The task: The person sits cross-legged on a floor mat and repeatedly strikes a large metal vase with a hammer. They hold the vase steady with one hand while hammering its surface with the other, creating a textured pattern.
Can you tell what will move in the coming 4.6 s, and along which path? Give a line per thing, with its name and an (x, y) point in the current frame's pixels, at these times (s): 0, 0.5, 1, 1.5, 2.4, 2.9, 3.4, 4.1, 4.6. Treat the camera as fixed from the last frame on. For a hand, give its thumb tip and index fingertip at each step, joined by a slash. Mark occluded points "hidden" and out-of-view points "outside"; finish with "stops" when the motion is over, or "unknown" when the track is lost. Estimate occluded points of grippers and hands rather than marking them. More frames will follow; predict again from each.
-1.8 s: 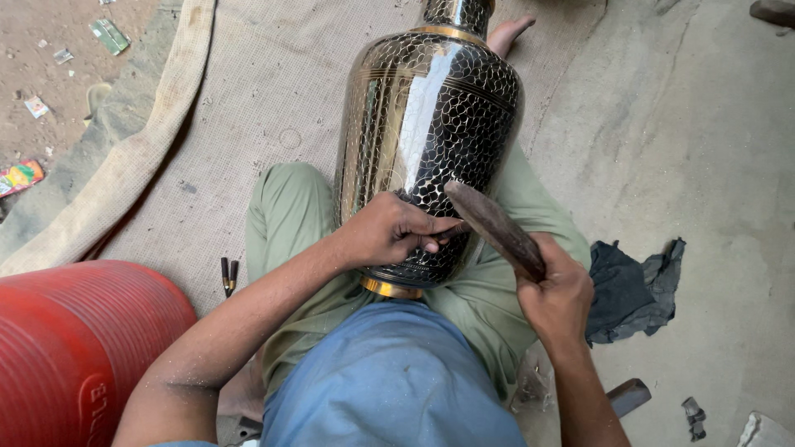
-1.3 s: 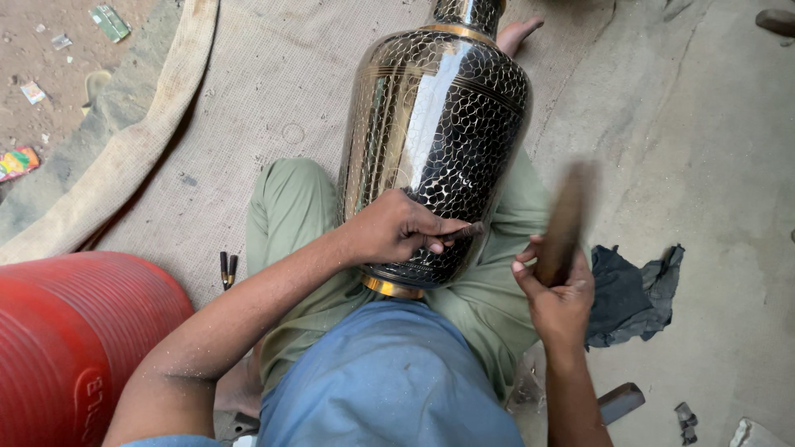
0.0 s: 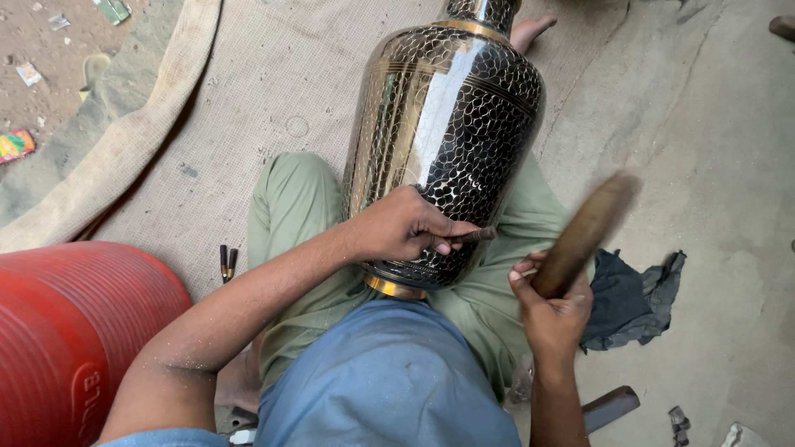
flat wooden mallet stick: (584, 236) (515, 232) (573, 231) (515, 231) (584, 235) (535, 243) (561, 234) (524, 216) (646, 204)
small metal chisel: (473, 235) (471, 233) (477, 236) (476, 238) (484, 239) (482, 239) (472, 225) (463, 222) (469, 228)
left hand: (428, 240)/(479, 231) (433, 237)/(483, 227) (446, 245)/(483, 229) (446, 252)/(485, 233) (456, 258)/(473, 244) (452, 255)/(490, 234) (446, 240)/(479, 215) (432, 234)/(465, 218) (449, 248)/(473, 220)
right hand: (517, 272)/(530, 254) (512, 267)/(530, 246) (519, 270)/(533, 250) (519, 272)/(536, 242) (520, 268)/(540, 250) (530, 275)/(543, 257) (531, 273)/(542, 258) (567, 254)/(559, 219) (547, 248)/(570, 219)

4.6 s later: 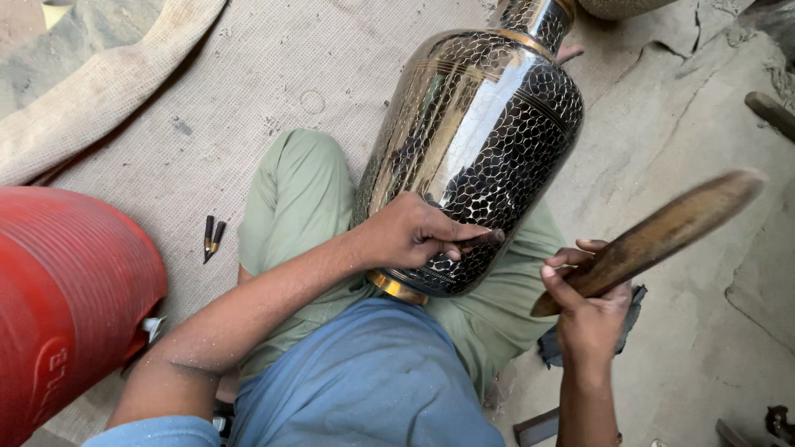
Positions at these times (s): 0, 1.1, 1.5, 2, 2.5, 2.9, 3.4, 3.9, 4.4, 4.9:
flat wooden mallet stick: (646, 243) (653, 238) (511, 246) (555, 214) (535, 220) (518, 240) (497, 237) (486, 244) (472, 244) (480, 249)
small metal chisel: (482, 238) (472, 229) (432, 195) (446, 230) (443, 232) (433, 237) (418, 237) (401, 239) stops
left hand: (457, 255)/(489, 232) (441, 233)/(478, 223) (427, 228)/(437, 187) (423, 240)/(456, 217) (432, 249)/(452, 221) (408, 243)/(445, 226) (390, 244)/(433, 228) (387, 242)/(419, 230) (386, 247)/(418, 233) (394, 251)/(418, 235)
right hand: (545, 268)/(572, 245) (562, 271)/(590, 248) (500, 285)/(529, 272) (527, 269)/(551, 240) (545, 253)/(540, 239) (543, 267)/(545, 242) (530, 276)/(539, 245) (527, 280)/(532, 248) (520, 281)/(520, 256) (526, 291)/(528, 267)

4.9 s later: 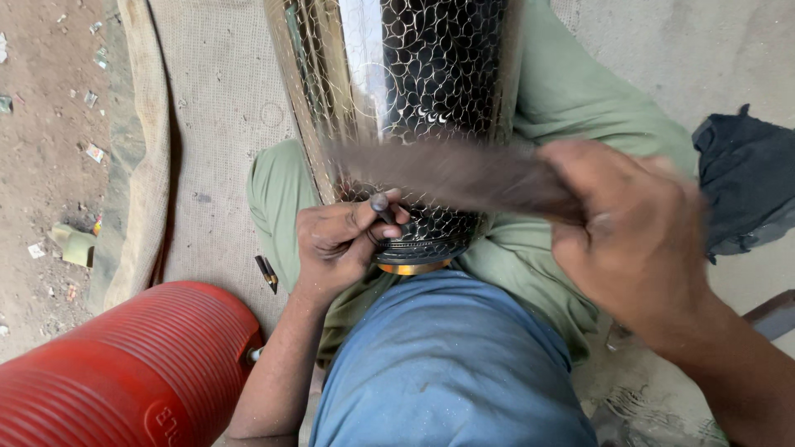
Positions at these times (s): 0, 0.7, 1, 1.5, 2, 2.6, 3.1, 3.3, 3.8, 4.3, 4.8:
large black and gold metal vase: (397, 112) (397, 112) (397, 112) (397, 112) (397, 112) (397, 112) (397, 112) (397, 112) (397, 112) (410, 97) (399, 92)
flat wooden mallet stick: (462, 178) (546, 86) (507, 128) (496, 123) (506, 61) (465, 86) (446, 162) (446, 164) (454, 144) (546, 126) (528, 154)
small metal chisel: (384, 211) (410, 199) (409, 187) (395, 191) (394, 191) (387, 192) (387, 197) (388, 199) (393, 193) (271, 91) (265, 91)
left hand: (388, 221)/(395, 195) (389, 220)/(411, 181) (393, 209)/(410, 169) (400, 206)/(397, 169) (400, 207)/(394, 170) (389, 205)/(389, 174) (396, 204)/(397, 183) (396, 207)/(399, 188) (397, 205)/(398, 175) (276, 71)/(254, 50) (267, 80)/(248, 48)
right hand: (556, 199)/(536, 169) (575, 177)/(560, 144) (566, 158)/(557, 110) (566, 141)/(549, 101) (569, 145)/(536, 112) (564, 167)/(526, 125) (563, 167)/(525, 131) (559, 172)/(524, 130) (546, 180)/(534, 135) (497, 178)/(519, 164) (505, 150)/(494, 148)

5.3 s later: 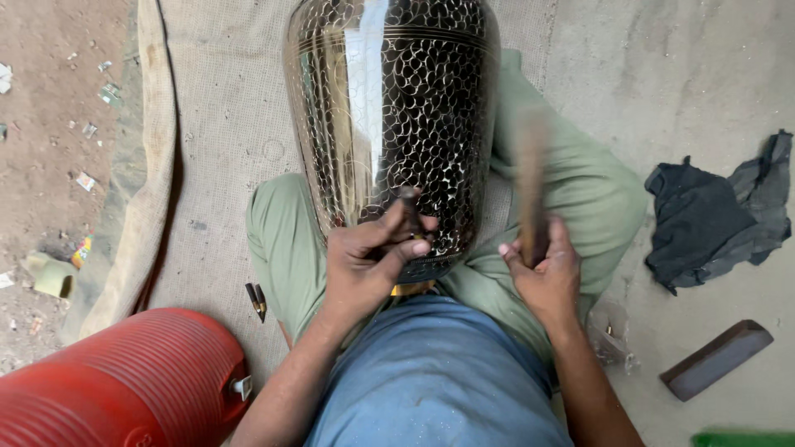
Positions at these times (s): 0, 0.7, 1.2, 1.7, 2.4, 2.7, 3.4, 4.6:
flat wooden mallet stick: (532, 189) (566, 173) (498, 235) (535, 207) (529, 229) (526, 233) (530, 225) (587, 186)
small metal chisel: (411, 211) (437, 234) (433, 240) (424, 230) (462, 244) (462, 245) (466, 239) (455, 235)
left hand: (420, 240)/(417, 203) (421, 250)/(441, 217) (421, 250)/(436, 225) (416, 242)/(432, 213) (411, 266)/(453, 246) (404, 261)/(439, 255) (409, 257)/(459, 237) (408, 254)/(459, 225)
right hand: (497, 242)/(524, 215) (528, 238)/(545, 204) (559, 254)/(559, 219) (564, 258)/(567, 226) (541, 270)/(555, 250) (538, 278)/(556, 249) (518, 274)/(532, 251) (531, 238)/(551, 216)

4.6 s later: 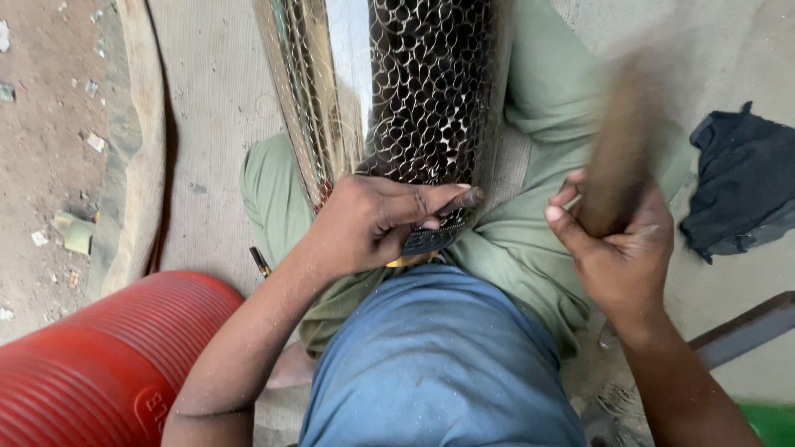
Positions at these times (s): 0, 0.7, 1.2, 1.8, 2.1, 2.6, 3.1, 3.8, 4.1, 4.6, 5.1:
flat wooden mallet stick: (624, 143) (520, 176) (659, 126) (610, 133) (510, 169) (494, 170) (517, 158) (669, 136) (528, 176) (649, 137) (523, 184)
left hand: (407, 223)/(463, 191) (402, 220)/(458, 184) (402, 224)/(459, 194) (408, 218)/(465, 184) (405, 218)/(465, 183) (406, 214)/(469, 188) (406, 214)/(468, 187) (406, 214)/(474, 191) (407, 211)/(459, 199) (408, 210)/(446, 208) (401, 210)/(458, 194)
right hand: (549, 205)/(575, 179) (551, 199)/(575, 166) (550, 208)/(572, 178) (550, 193)/(571, 161) (547, 193)/(558, 175) (532, 188)/(545, 164) (537, 194)/(553, 167) (544, 214)/(562, 191) (543, 217)/(563, 190) (535, 215)/(561, 178) (549, 217)/(572, 185)

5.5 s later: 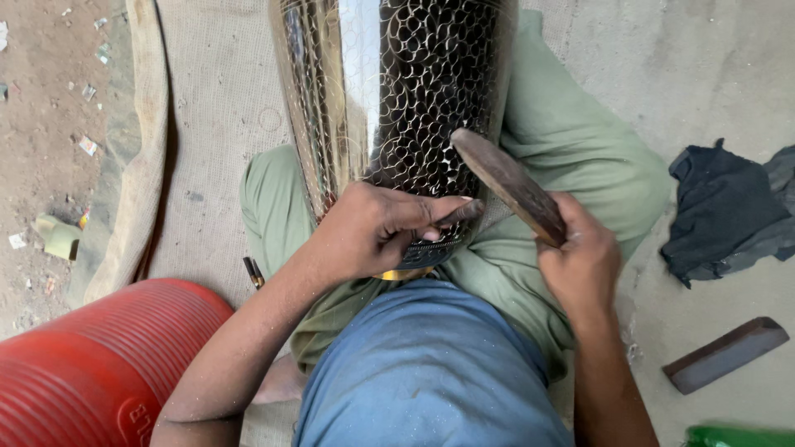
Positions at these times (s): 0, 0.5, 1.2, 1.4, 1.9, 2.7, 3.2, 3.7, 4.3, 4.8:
flat wooden mallet stick: (509, 186) (616, 183) (520, 180) (505, 176) (550, 195) (560, 209) (596, 200) (551, 198) (499, 180) (564, 195)
small metal chisel: (460, 215) (457, 214) (452, 187) (455, 191) (455, 197) (456, 197) (455, 204) (459, 201) stops
left hand: (406, 230)/(463, 205) (402, 230)/(449, 216) (412, 204)/(453, 179) (410, 211)/(461, 181) (410, 208)/(466, 188) (422, 215)/(470, 188) (414, 217)/(465, 194) (412, 216)/(466, 190) stops
right hand: (544, 226)/(552, 191) (537, 232)/(549, 208) (506, 235)/(537, 198) (529, 224)/(544, 184) (550, 237)/(568, 211) (544, 258)/(562, 227) (538, 241)/(564, 205) (548, 231)/(563, 210) (522, 206)/(540, 176) (542, 233)/(558, 213)

